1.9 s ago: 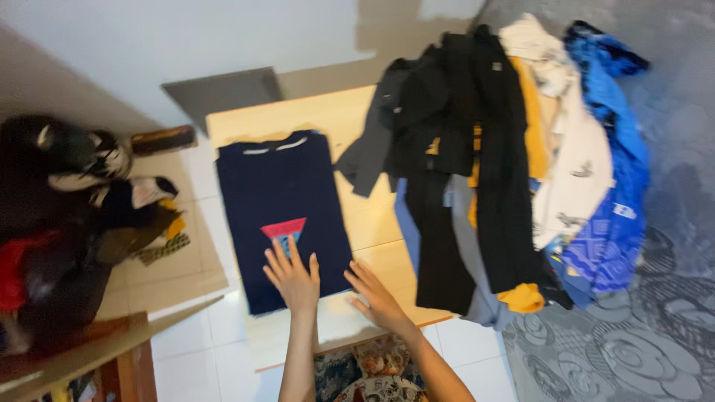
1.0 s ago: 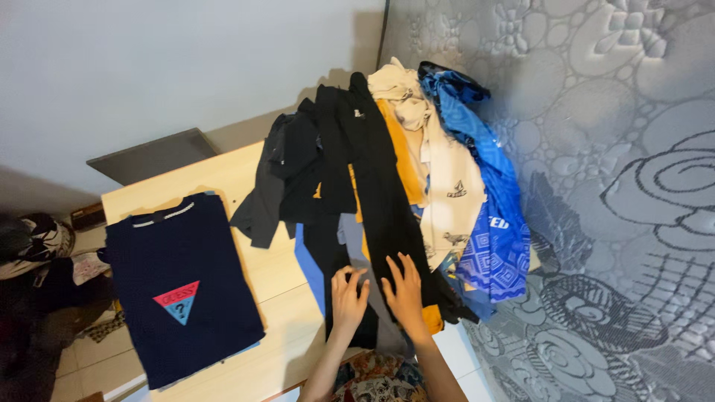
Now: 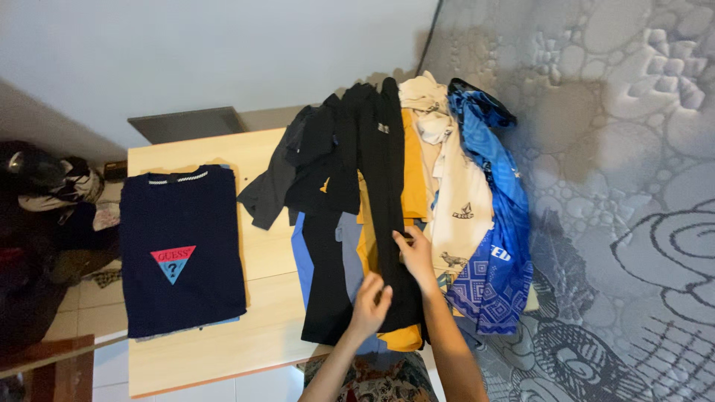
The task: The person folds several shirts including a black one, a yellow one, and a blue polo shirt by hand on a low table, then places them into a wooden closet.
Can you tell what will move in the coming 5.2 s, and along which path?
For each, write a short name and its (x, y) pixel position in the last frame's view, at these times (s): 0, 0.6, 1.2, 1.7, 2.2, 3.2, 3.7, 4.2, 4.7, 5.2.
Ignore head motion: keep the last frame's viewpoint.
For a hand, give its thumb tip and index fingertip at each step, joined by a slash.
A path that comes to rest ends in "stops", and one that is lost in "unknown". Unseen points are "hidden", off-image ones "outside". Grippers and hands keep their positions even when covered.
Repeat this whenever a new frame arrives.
black ATHL 1989 T-shirt: (383, 201) (384, 223) (379, 273) (387, 282) (214, 203) (292, 248) (304, 248) (308, 251) (294, 235) (283, 235)
left hand: (388, 289)/(380, 294) (393, 300)/(401, 279) (363, 313)/(352, 296) (208, 288)/(219, 275) outside (195, 318)/(178, 315) (187, 345)/(176, 336) (193, 362)/(179, 356) (126, 324)/(112, 310) (80, 307)/(65, 279)
right hand: (395, 236)/(396, 235) (411, 310)/(407, 288) (526, 303)/(522, 266) (588, 279)/(568, 249) (592, 196)/(587, 174) (424, 240)/(412, 217) (469, 233)/(464, 223) (468, 286)/(466, 272) (516, 228)/(523, 215) (549, 217)/(561, 197)

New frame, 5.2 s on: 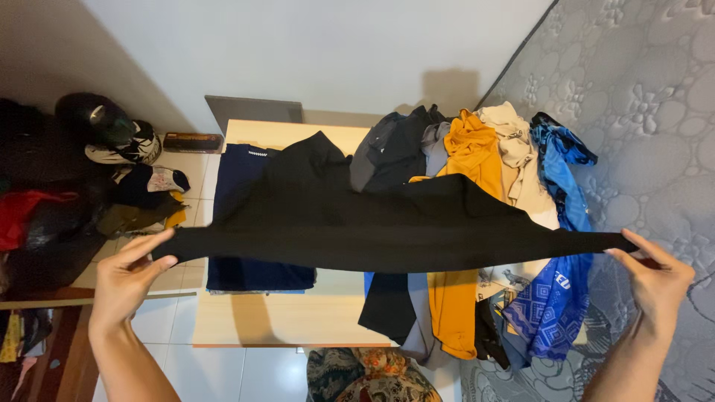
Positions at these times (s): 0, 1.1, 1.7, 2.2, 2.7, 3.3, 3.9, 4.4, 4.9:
black ATHL 1989 T-shirt: (369, 227) (387, 266) (347, 194) (342, 232) (351, 244) (364, 250) (374, 253) (371, 262) (364, 255)
left hand: (174, 261)/(167, 233) (145, 195)/(141, 187) (117, 296)/(113, 285) (210, 306)/(188, 301) (214, 330)/(192, 310) (252, 233)/(244, 218) (288, 166)/(270, 161) (282, 165)/(273, 168) (247, 188)/(247, 171)
right hand: (612, 254)/(627, 237) (670, 235)/(668, 228) (649, 259)/(629, 256) (516, 283)/(517, 268) (513, 303)/(509, 288) (486, 239)/(495, 221) (473, 197)/(478, 169) (485, 205)/(490, 190) (518, 229)/(509, 213)

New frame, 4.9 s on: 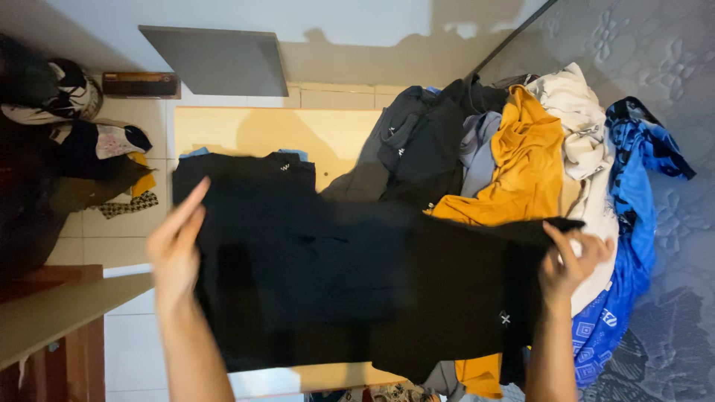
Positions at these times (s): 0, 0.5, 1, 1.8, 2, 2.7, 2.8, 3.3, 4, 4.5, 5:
black ATHL 1989 T-shirt: (363, 285) (368, 298) (361, 298) (360, 294) (371, 292) (353, 311) (351, 311) (351, 309) (357, 309) (362, 299) (365, 298)
left hand: (201, 216)/(198, 192) (228, 336)/(218, 314) (229, 342)/(204, 314) (231, 332)/(203, 310) (253, 335)/(235, 311) (174, 281)/(169, 256) (176, 281)/(171, 255) (177, 271)/(183, 271) (189, 261)/(182, 258) (200, 268)/(189, 257) (193, 265)/(190, 261)
right hand: (553, 246)/(546, 229) (519, 307)/(513, 298) (510, 321)/(510, 302) (297, 318)/(294, 305) (321, 328)/(314, 315) (234, 358)/(219, 333) (239, 354)/(221, 326) (264, 345)/(249, 329) (315, 263)/(315, 241) (238, 356)/(233, 324) (242, 356)/(228, 343)

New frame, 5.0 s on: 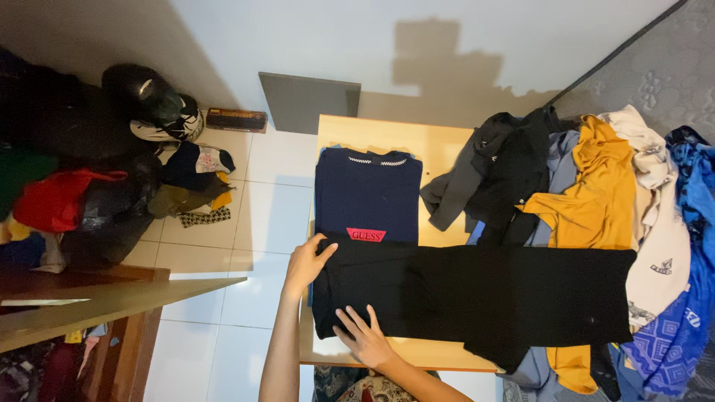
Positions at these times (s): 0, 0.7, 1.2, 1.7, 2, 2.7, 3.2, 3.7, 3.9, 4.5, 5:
black ATHL 1989 T-shirt: (469, 294) (509, 299) (586, 304) (566, 292) (574, 291) (562, 291) (555, 288) (547, 293) (551, 294) (565, 295) (591, 335)
left hand: (335, 244)/(327, 244) (381, 254)/(383, 243) (559, 256)/(551, 251) (588, 241)/(576, 239) (590, 241)/(596, 234) (475, 249)/(468, 235) (471, 254)/(464, 243) (470, 258)/(456, 238) (473, 263)/(460, 247) (487, 272)/(479, 271) (517, 293)/(509, 283)
right hand: (349, 343)/(338, 329) (449, 367)/(431, 358) (571, 360)/(559, 340) (576, 330)/(576, 315) (566, 332)/(574, 323) (483, 356)/(469, 345) (474, 330)/(461, 334) (469, 348)/(462, 360) (477, 354)/(464, 357) (488, 349)/(465, 342) outside

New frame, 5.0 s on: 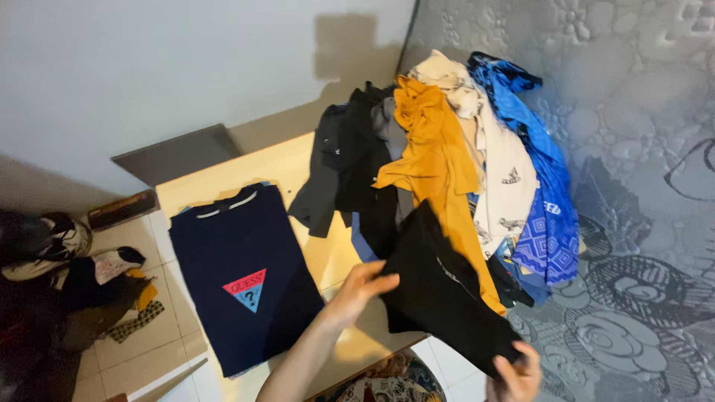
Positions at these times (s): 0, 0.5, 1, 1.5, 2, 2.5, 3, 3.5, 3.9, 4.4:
black ATHL 1989 T-shirt: (445, 293) (294, 286) (237, 282) (237, 282) (239, 284) (248, 279) stops
yellow T-shirt: (436, 173) (436, 173) (436, 173) (436, 173) (436, 173) (436, 173) (436, 173) (436, 173) (436, 173) (433, 189)
left hand: (393, 279)/(391, 270) (243, 288)/(259, 272) (244, 339)/(245, 348) (245, 350)/(238, 349) (234, 356)/(223, 356) (258, 346)/(250, 344) (323, 315)/(323, 312) (392, 289)/(393, 282) (420, 241)/(412, 236) (470, 299)/(464, 294)
right hand: (497, 360)/(519, 342) (412, 264)/(406, 231) (338, 305)/(322, 276) (331, 318)/(323, 282) (329, 325)/(320, 294) (330, 331)/(328, 303) (378, 316)/(376, 293) (428, 295)/(427, 275) (447, 289)/(445, 272) (465, 273)/(461, 264)

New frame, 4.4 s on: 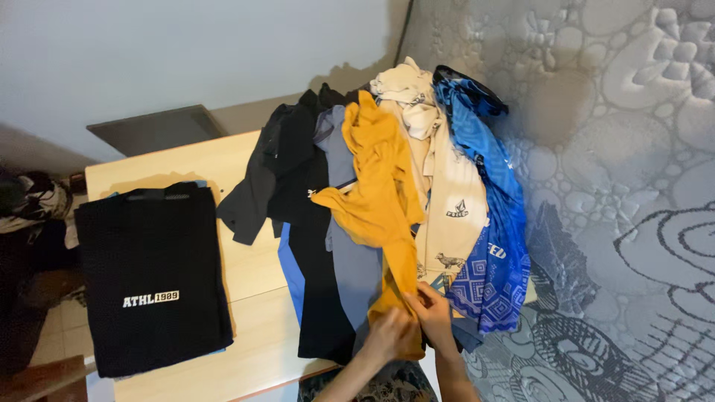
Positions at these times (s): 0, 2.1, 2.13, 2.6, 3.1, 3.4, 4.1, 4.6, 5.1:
yellow T-shirt: (382, 207) (261, 291) (260, 297) (351, 269) (358, 270) (355, 271) (343, 273) (326, 295) (363, 309)
left hand: (409, 326)/(404, 318) outside outside outside/(224, 387) (248, 292)/(242, 283) (263, 269)/(234, 261) (215, 293)/(204, 290) (139, 296)/(150, 292) (178, 321)/(180, 330)
right hand: (408, 298)/(406, 287) (608, 249)/(602, 233) (607, 262)/(597, 245) (490, 312)/(473, 303) (470, 233)/(480, 216) (460, 222)/(473, 210) (471, 213)/(472, 209) (535, 205)/(538, 193) (592, 195)/(589, 188)

